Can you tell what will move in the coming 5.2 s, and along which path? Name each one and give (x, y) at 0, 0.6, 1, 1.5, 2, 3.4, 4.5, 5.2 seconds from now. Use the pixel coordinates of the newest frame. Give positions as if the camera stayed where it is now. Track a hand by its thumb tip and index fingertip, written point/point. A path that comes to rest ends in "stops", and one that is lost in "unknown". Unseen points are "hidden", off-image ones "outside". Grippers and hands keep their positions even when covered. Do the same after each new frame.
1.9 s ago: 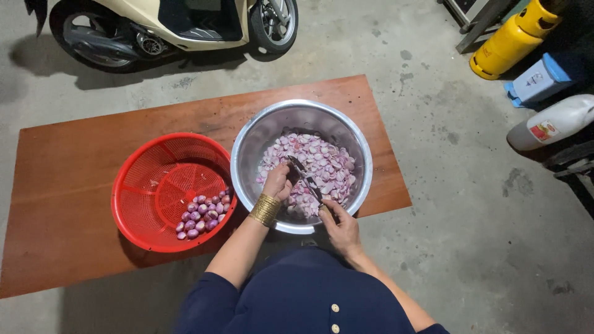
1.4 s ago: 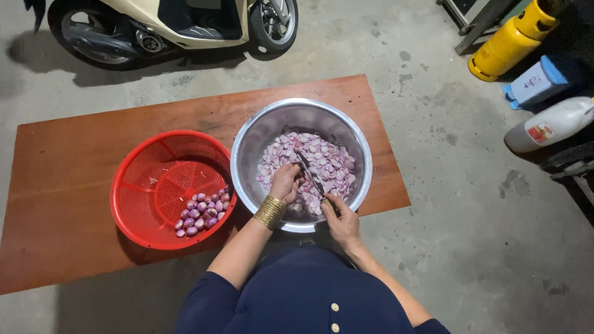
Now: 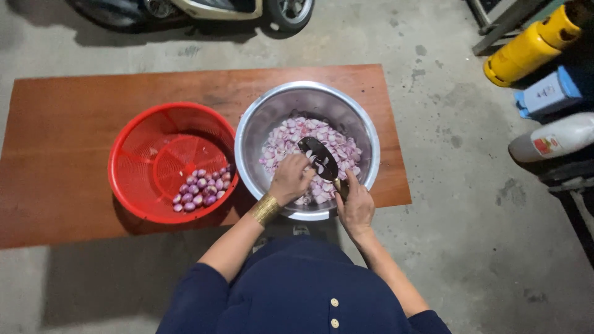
dark-bladed knife with wooden handle: (329, 170) (340, 163) (340, 174) (333, 169) (316, 156) (317, 153) (316, 155) (315, 158)
peeled purple shallot: hidden hidden hidden (211, 149) (292, 145) (306, 151) (306, 152) (298, 148)
left hand: (318, 171)/(314, 163) (319, 185)/(313, 181) (211, 164)/(208, 165) (206, 148)/(211, 143) (289, 145)/(290, 138) (306, 148)/(306, 147) (305, 149)/(305, 148) (299, 146)/(297, 145)
right hand: (337, 195)/(347, 170) (350, 190)/(360, 166) (348, 185)/(349, 181) (341, 185)/(340, 179) (322, 181)/(327, 170) (321, 174)/(324, 163) (322, 176)/(324, 166) (319, 180)/(322, 170)

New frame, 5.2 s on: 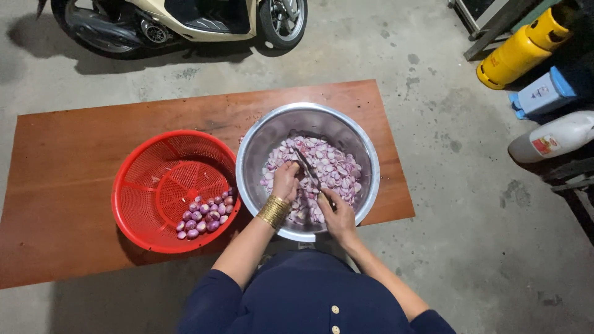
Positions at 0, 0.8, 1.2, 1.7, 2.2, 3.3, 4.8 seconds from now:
dark-bladed knife with wooden handle: (314, 177) (314, 186) (317, 184) (316, 178) (321, 180) (330, 188) (318, 185)
peeled purple shallot: hidden hidden hidden hidden hidden (204, 198) (304, 178)
left hand: (298, 164)/(295, 163) (293, 164)/(290, 157) (299, 168)/(294, 158) (301, 170)/(295, 162) (312, 175)/(310, 166) (208, 200)/(199, 200) (304, 177)/(300, 169)
right hand: (320, 199)/(322, 189) (322, 209)/(325, 196) (323, 209)/(326, 196) (323, 200)/(326, 190) (328, 203)/(338, 179) (337, 202)/(341, 195) (320, 204)/(321, 196)

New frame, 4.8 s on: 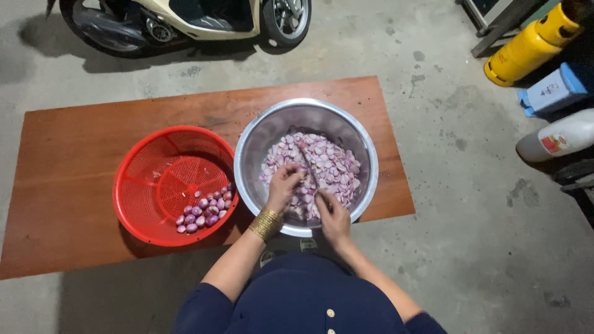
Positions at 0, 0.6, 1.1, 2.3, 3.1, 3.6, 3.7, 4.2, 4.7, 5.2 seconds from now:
peeled purple shallot: (302, 172) (285, 161) (299, 168) (282, 157) (283, 160) (294, 163) (302, 168) (290, 161) (292, 158) (301, 159)
left hand: (302, 171)/(298, 163) (291, 164)/(288, 158) (299, 170)/(297, 162) (288, 161)/(287, 153) (290, 163)/(290, 156) (299, 165)/(296, 161) (305, 169)/(302, 164) (295, 163)/(294, 160) (300, 160)/(298, 157) (304, 160)/(300, 159)
right hand: (316, 198)/(318, 190) (314, 203)/(314, 193) (319, 191)/(319, 182) (318, 211)/(318, 198) (317, 209)/(317, 196) (321, 204)/(322, 193) (323, 199)/(323, 188) (321, 210)/(321, 198) (320, 200)/(319, 189) (322, 193)/(323, 182)

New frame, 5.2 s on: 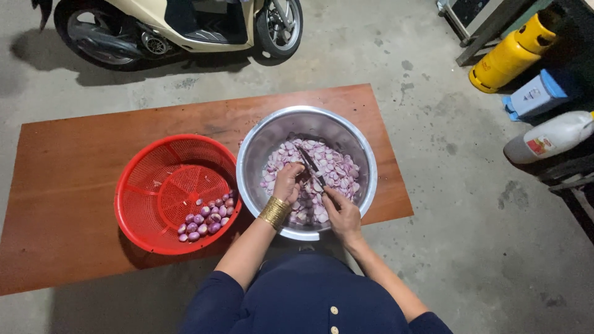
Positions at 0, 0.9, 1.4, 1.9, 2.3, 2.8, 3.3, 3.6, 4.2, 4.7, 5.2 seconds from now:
dark-bladed knife with wooden handle: (318, 177) (315, 184) (317, 184) (315, 183) (313, 184) (314, 180) (318, 180) (320, 181) (320, 184) (333, 186) (313, 188)
peeled purple shallot: (301, 167) (292, 164) (294, 165) (291, 165) (288, 167) (302, 176) (313, 183) hidden hidden hidden hidden
left hand: (304, 168)/(300, 167) (298, 165)/(297, 163) (303, 167)/(301, 163) (300, 168)/(297, 162) (295, 171)/(293, 164) (305, 179)/(301, 172) (312, 183)/(308, 178) (311, 181)/(312, 175) (314, 197)/(316, 189) (210, 203)/(209, 198) (247, 183)/(243, 170)
right hand: (324, 199)/(324, 189) (322, 205)/(322, 195) (323, 206)/(324, 195) (321, 204)/(321, 193) (319, 204)/(320, 193) (321, 198)/(322, 188) (323, 196)/(325, 187) (326, 203)/(342, 182) (327, 204)/(341, 180) (341, 202)/(348, 195) (321, 206)/(325, 197)

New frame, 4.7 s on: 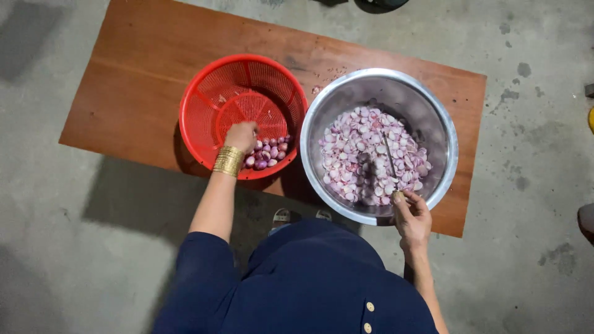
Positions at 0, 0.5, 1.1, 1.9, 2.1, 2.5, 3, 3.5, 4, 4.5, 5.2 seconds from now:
dark-bladed knife with wooden handle: (394, 176) (372, 170) (370, 175) (373, 164) (366, 174) (375, 164) (372, 174) (378, 172) (371, 181) (374, 178) (372, 165)
peeled purple shallot: hidden (311, 129) (350, 135) (363, 154) (347, 138) (365, 155) (348, 138) (358, 144) (348, 136) (352, 139) (359, 148)
left hand: (260, 138)/(261, 133) (309, 136)/(310, 121) (356, 143)/(357, 135) (360, 157)/(360, 145) (352, 146)/(352, 136) (364, 158)/(363, 147) (356, 141)/(356, 136) (363, 149)/(362, 143) (358, 138)/(356, 136) (358, 143)/(358, 143) (361, 150)/(359, 144)
right hand: (396, 196)/(404, 192) (372, 190)/(379, 183) (366, 198)/(377, 190) (372, 187)/(376, 182) (364, 196)/(371, 189) (374, 186)/(380, 181) (370, 198)/(377, 190) (376, 192)/(384, 185) (369, 205)/(377, 197) (373, 200)/(381, 193) (373, 184)/(378, 179)

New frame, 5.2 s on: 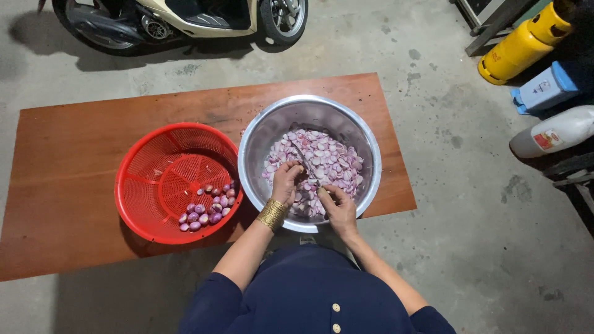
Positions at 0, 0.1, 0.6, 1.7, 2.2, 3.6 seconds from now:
peeled purple shallot: (300, 166) (302, 166) (288, 159) (303, 166) stops

